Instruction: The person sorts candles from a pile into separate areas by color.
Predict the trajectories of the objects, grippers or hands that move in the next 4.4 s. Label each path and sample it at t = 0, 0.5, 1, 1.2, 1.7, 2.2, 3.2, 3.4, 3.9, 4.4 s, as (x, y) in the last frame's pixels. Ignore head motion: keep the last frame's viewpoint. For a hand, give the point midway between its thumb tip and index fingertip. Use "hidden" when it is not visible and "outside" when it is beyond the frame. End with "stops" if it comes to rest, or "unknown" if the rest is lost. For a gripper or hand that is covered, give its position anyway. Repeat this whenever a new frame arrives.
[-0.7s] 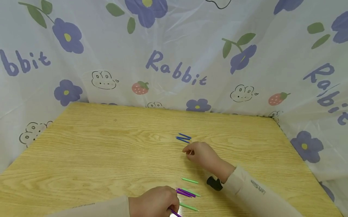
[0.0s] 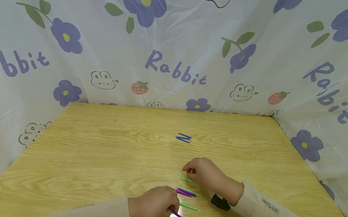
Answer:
purple candle: (175, 213) (174, 211) (174, 211) (174, 211) (173, 211) (172, 209) (158, 167) (152, 158) (142, 144) (141, 142)
green candle: (189, 207) (188, 204) (184, 196) stops
left hand: (166, 210) (167, 210) (168, 210) (168, 210) (167, 209) (163, 205) (150, 167) (145, 159) (136, 146) (135, 145)
right hand: (181, 172) (179, 186) (178, 191) stops

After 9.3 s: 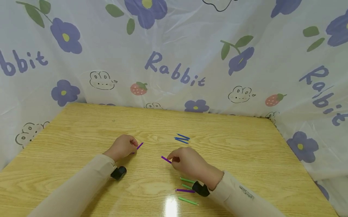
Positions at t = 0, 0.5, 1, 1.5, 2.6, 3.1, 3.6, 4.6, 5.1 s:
purple candle: (167, 160) (162, 153) (158, 149) (153, 147) (146, 146) (144, 148) (142, 149) (141, 149) (144, 147)
right hand: (166, 160) (161, 153) (156, 149) (153, 146) (146, 145) (143, 145) (142, 146) (140, 145) (144, 141)

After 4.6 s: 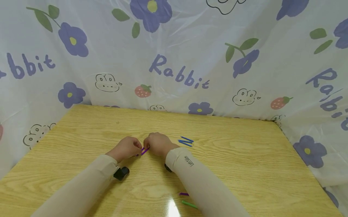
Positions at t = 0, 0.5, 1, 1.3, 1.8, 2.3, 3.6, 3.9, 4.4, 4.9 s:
right hand: (144, 147) (147, 143) (158, 138) (165, 142) (172, 156) (178, 169) (184, 189) (184, 191) stops

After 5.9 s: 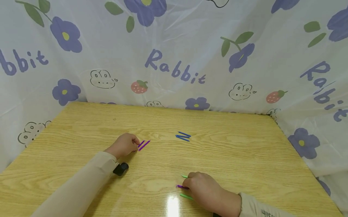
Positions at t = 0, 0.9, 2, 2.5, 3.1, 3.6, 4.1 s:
purple candle: (183, 187) (180, 172) (161, 153) (155, 147) (152, 145) (146, 147) (145, 148)
right hand: (180, 188) (177, 172) (160, 151) (154, 145) (150, 144) (147, 145) (144, 146)

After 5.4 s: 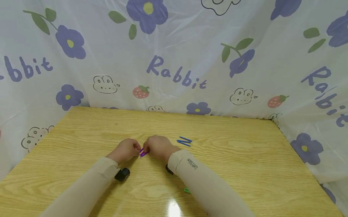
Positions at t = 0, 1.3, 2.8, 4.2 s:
left hand: (135, 151) (135, 151) (138, 147) (174, 167)
right hand: (144, 151) (150, 144) (180, 163) (189, 180)

